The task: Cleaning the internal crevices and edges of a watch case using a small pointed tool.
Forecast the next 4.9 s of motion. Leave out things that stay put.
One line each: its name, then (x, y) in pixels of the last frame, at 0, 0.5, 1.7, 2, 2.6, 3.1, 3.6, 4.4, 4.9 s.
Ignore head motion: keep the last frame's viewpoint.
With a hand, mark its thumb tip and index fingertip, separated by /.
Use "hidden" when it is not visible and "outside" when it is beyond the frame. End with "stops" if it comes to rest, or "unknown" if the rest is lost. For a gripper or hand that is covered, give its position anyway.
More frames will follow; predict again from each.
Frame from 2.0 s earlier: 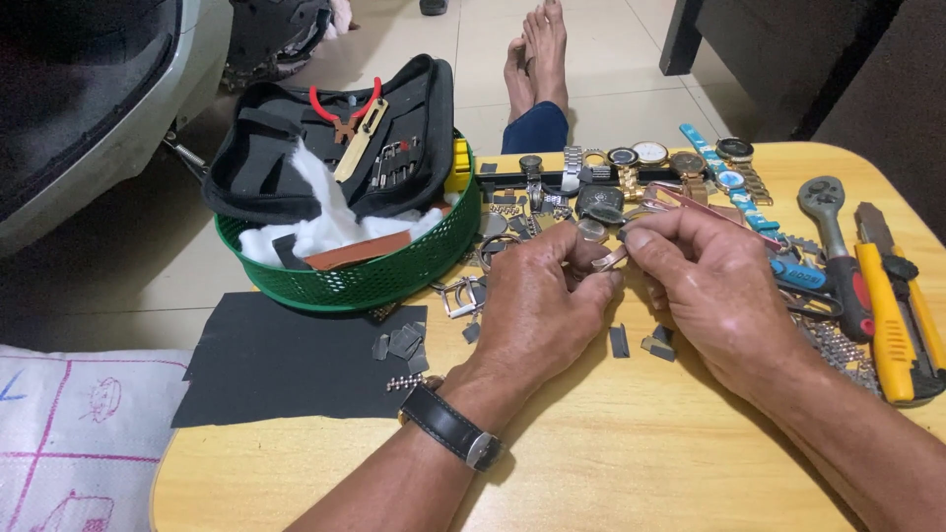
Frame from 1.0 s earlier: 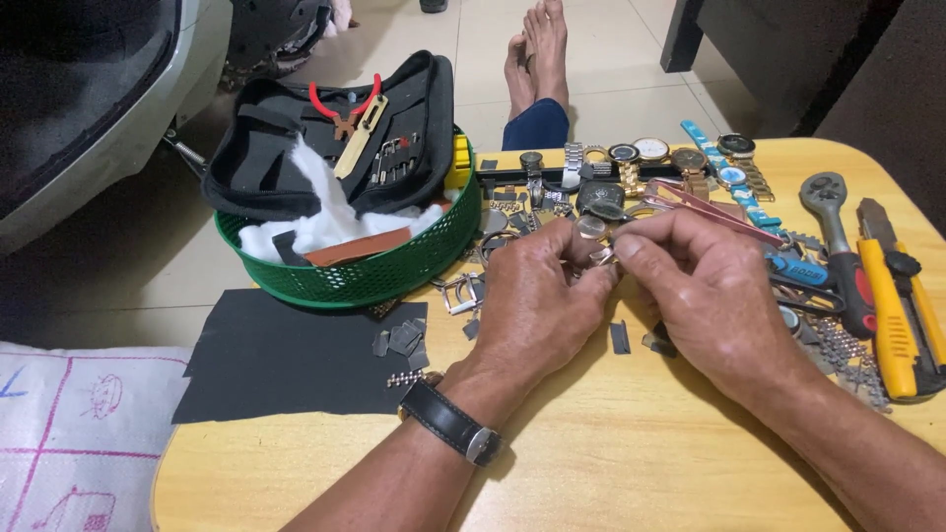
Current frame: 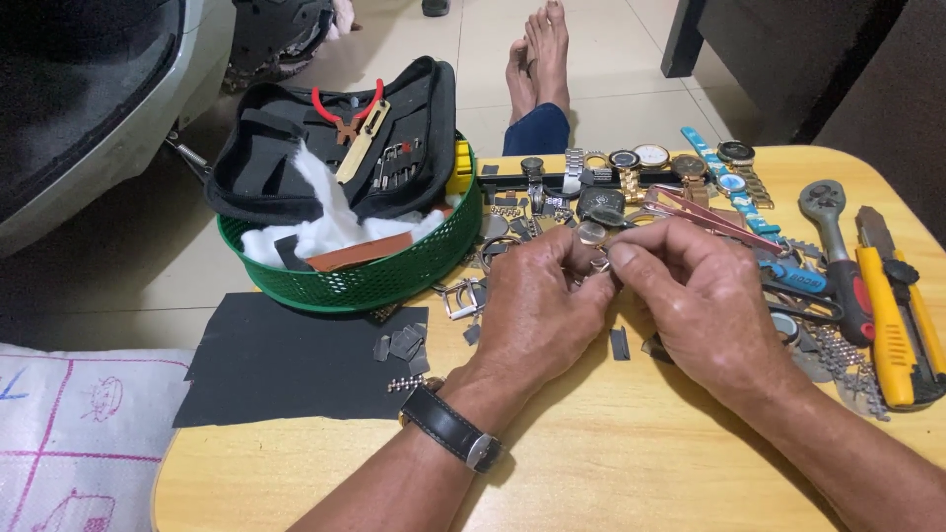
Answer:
small folded sandpaper piece: (608, 250) (614, 242) (605, 249) (603, 250) (606, 244) (632, 235) (631, 231) (610, 255) (611, 256)
right hand: (620, 263)/(611, 262) (626, 257)/(619, 256) (620, 259)/(613, 258) (615, 260)/(608, 260) (621, 263)/(618, 237) (633, 257)/(627, 257) (648, 240)/(638, 258) (627, 261)/(630, 277) (629, 264)/(631, 282)

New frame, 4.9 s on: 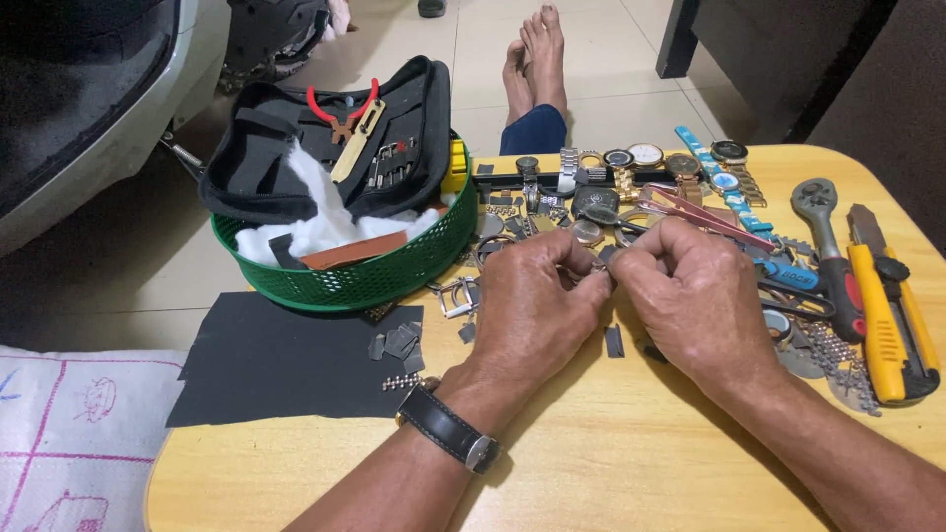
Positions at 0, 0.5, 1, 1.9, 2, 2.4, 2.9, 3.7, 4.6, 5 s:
right hand: (625, 263)/(627, 281) (624, 263)/(626, 284) (621, 267)/(624, 288) (622, 264)/(625, 279) (623, 265)/(627, 285) (623, 258)/(625, 275) (622, 264)/(624, 280) (622, 265)/(621, 280) (637, 261)/(635, 278) (634, 267)/(655, 232)

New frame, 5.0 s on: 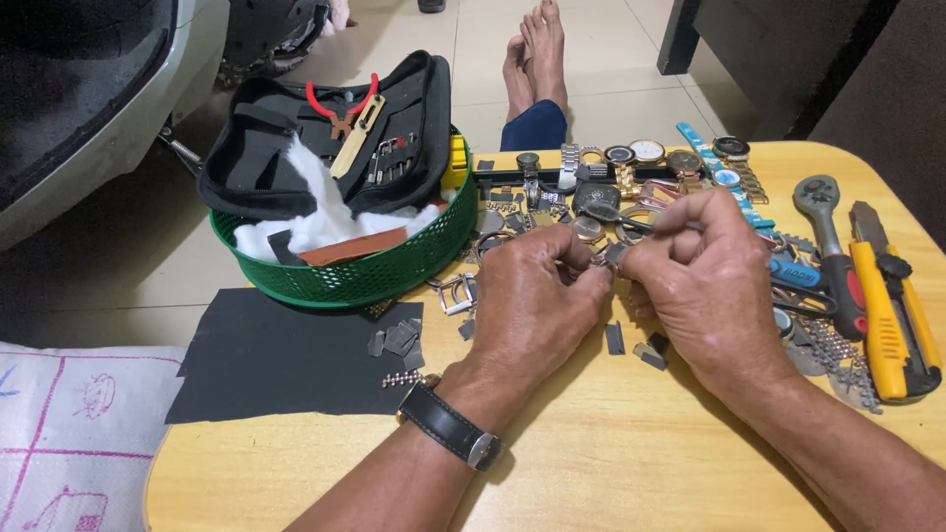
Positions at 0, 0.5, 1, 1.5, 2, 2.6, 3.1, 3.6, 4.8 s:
left hand: (593, 276)/(589, 286) (583, 276)/(586, 285) (590, 278)/(600, 270) (592, 279)/(605, 270) (592, 279)/(606, 262) (592, 278)/(605, 269) (594, 280)/(604, 276) (592, 278)/(603, 272) (594, 279)/(604, 280)
right hand: (632, 262)/(653, 226) (624, 263)/(618, 243) (630, 260)/(623, 249) (628, 263)/(622, 247) (628, 259)/(620, 248) (628, 266)/(619, 255) (630, 260)/(622, 251) (628, 259)/(619, 250) (627, 258)/(615, 244)

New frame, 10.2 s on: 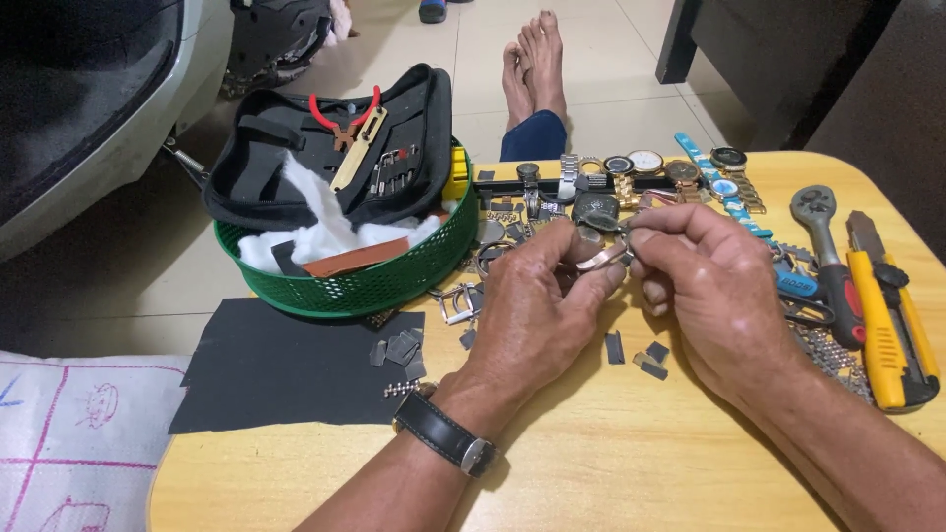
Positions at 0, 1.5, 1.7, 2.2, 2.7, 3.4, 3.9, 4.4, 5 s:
right hand: (641, 242)/(634, 224) (630, 251)/(619, 234) (630, 260)/(620, 243) (623, 256)/(614, 238) (624, 251)/(613, 233) (628, 259)/(615, 240) stops

